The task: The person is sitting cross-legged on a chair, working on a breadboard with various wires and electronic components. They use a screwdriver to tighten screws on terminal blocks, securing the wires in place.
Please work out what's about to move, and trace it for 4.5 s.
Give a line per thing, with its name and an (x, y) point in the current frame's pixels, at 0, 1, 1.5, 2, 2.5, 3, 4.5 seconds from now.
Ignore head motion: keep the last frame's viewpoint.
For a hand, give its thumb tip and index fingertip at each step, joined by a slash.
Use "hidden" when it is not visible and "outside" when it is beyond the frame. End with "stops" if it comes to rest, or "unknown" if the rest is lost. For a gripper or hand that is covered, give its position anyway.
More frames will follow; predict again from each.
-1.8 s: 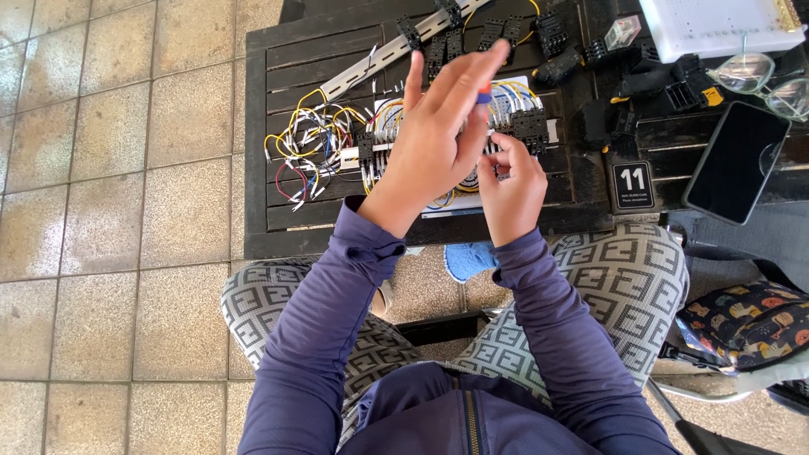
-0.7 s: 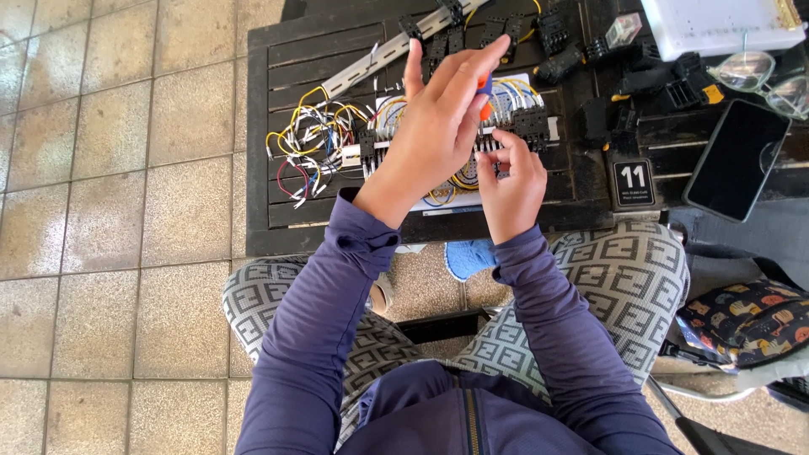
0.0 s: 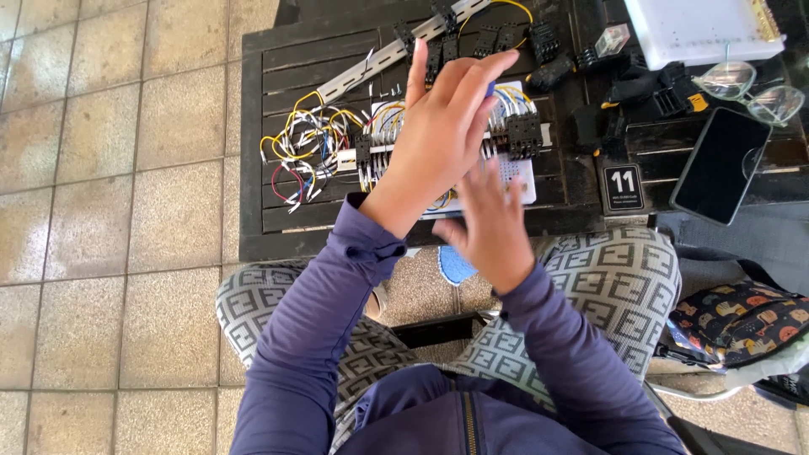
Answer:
orange and blue screwdriver: (489, 94) (200, 170) (215, 166) (220, 159) (299, 228) (407, 263) (440, 185)
red wire with white ferrules: (274, 183) (274, 183) (274, 183) (267, 182) (313, 166) (427, 218) hidden
left hand: (487, 96)/(510, 57) (176, 191)/(177, 178) (183, 187)/(193, 176) (188, 180)/(192, 171) (285, 182)/(301, 166) (422, 216)/(431, 214) (446, 184)/(452, 137)
right hand: (434, 224)/(457, 166) (396, 280)/(398, 225) (308, 195)/(292, 187) (288, 199)/(292, 193) (341, 183)/(343, 176) (450, 223)/(447, 225) (504, 162)/(502, 170)

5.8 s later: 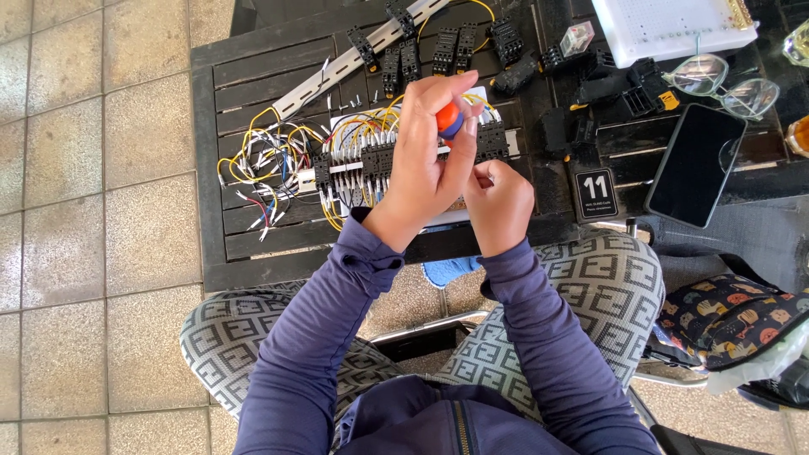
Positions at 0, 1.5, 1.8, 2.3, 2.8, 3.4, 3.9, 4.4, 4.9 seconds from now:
orange and blue screwdriver: (450, 124) (487, 134) (486, 120) (469, 132) (480, 134) (472, 116) (468, 131) (476, 114) (478, 117)
left hand: (469, 120)/(470, 81) (525, 132)/(509, 89) (503, 113)/(487, 95) (479, 120)/(492, 77) (487, 126)/(507, 73) (470, 122)/(491, 73) (497, 129)/(494, 88) (470, 116)/(496, 84) (476, 120)/(502, 89)
right hand: (472, 175)/(471, 187) (482, 171)/(494, 196) (470, 171)/(477, 194) (471, 174)/(480, 193) (477, 168)/(491, 193) (470, 171)/(475, 180) (472, 170)/(475, 181) (466, 168)/(474, 177) (497, 192)/(483, 178)

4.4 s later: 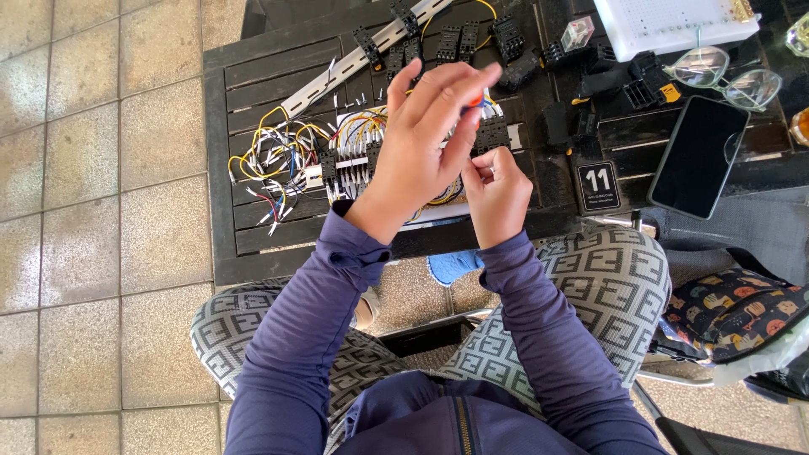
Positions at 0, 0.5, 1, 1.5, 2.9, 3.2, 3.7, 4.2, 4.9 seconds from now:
orange and blue screwdriver: (475, 105) (478, 108) (476, 131) (488, 133) (490, 139) (501, 142) (501, 140) (501, 138) (495, 122)
left hand: (469, 107)/(494, 74) (475, 111)/(500, 80) (479, 138)/(491, 105) (489, 139)/(512, 111) (490, 143)/(518, 101) (526, 143)/(505, 123) (520, 125)/(505, 111) (509, 139)/(519, 71) (490, 132)/(519, 76)
right hand: (469, 162)/(476, 171) (499, 185)/(485, 172) (504, 172)/(506, 170) (495, 178)/(495, 181) (495, 167)/(502, 193) (493, 175)/(503, 193) (494, 179)/(503, 193) (494, 162)/(494, 171) (500, 169)/(505, 193)

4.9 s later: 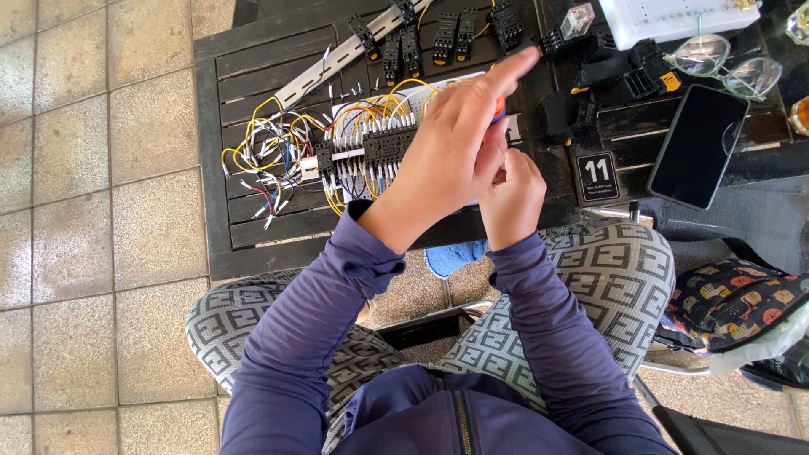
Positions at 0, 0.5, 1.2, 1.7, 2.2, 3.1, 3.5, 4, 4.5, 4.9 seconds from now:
orange and blue screwdriver: (498, 111) (512, 126) (504, 123) (510, 111) (393, 147) (259, 220) (246, 220) (296, 239) (355, 261) (409, 282)
red wire with white ferrules: (264, 196) (264, 196) (264, 196) (264, 196) (264, 196) (255, 197) (248, 194) (425, 249) (432, 254) (439, 250)
left hand: (493, 123)/(524, 64) (520, 124)/(543, 71) (535, 127)/(541, 69) (504, 109)/(537, 67) (412, 161)/(453, 125) (280, 218)/(258, 216) (259, 209)/(251, 210) (423, 254)/(427, 249) (437, 271)/(440, 274) (426, 241)/(414, 220)
right hand: (500, 161)/(506, 186) (499, 161)/(497, 166) (500, 162)/(505, 179) (492, 170)/(494, 175) (489, 167)/(494, 166) (476, 168)/(490, 144) (483, 171)/(506, 138) (435, 215)/(422, 211) (443, 242)/(436, 246) (446, 227)/(444, 225)

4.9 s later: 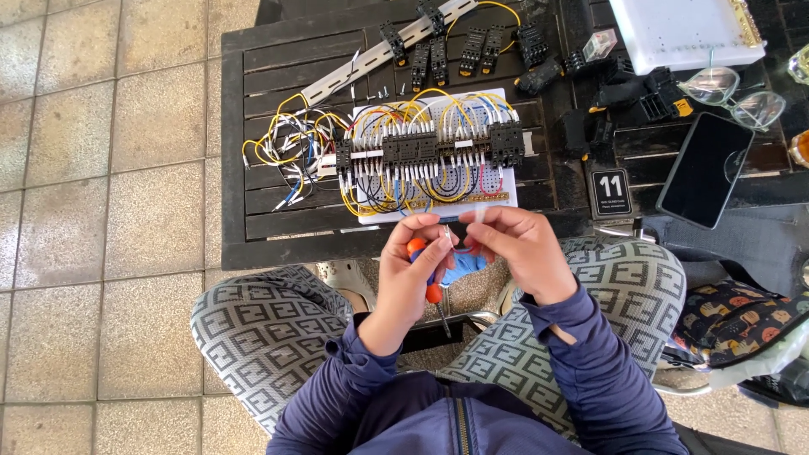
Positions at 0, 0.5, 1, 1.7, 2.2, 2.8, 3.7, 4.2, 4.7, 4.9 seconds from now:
orange and blue screwdriver: (429, 281) (433, 268) (443, 242) (424, 258) (422, 268) (414, 270) (418, 265) (410, 220) (467, 119) (473, 114)
red wire with white ferrules: (465, 249) (471, 246) (487, 243) (483, 243) (505, 203) (480, 187) (479, 187) (486, 186) (498, 181) (500, 177)
left hand: (447, 242)/(436, 221) (457, 233)/(442, 217) (476, 232)/(460, 207) (446, 228)/(436, 204) (435, 231)/(435, 219) (427, 233)/(427, 224) (422, 252)/(420, 216) (406, 205)/(392, 164) (478, 119)/(466, 78) (487, 118)/(481, 79)
right hand: (468, 228)/(465, 227) (475, 231)/(470, 219) (479, 222)/(476, 214) (481, 224)/(483, 223) (501, 187)/(499, 181) (493, 167)/(483, 174) (490, 165)/(480, 174) (491, 164)/(483, 172) (494, 165)/(488, 172) (495, 164)/(490, 173)

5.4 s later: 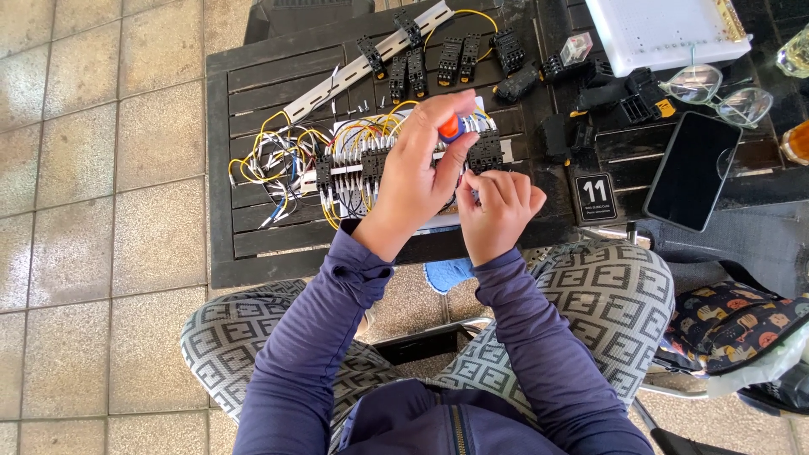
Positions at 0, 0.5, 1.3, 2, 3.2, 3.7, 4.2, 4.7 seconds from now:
orange and blue screwdriver: (453, 130) (450, 130) hidden hidden (475, 110) (468, 122) (475, 105) (482, 107)
left hand: (471, 134)/(466, 96) (468, 135)/(464, 95) (489, 126)/(510, 72) (512, 122)/(488, 115) (500, 117)/(491, 46) (502, 123)/(497, 69) (483, 110)/(499, 75) (474, 117)/(507, 80)
right hand: (474, 174)/(468, 181) (473, 175)/(467, 181) (472, 178)/(473, 189) (481, 184)/(478, 200) (471, 179)/(467, 184) (468, 178)/(466, 178) stops

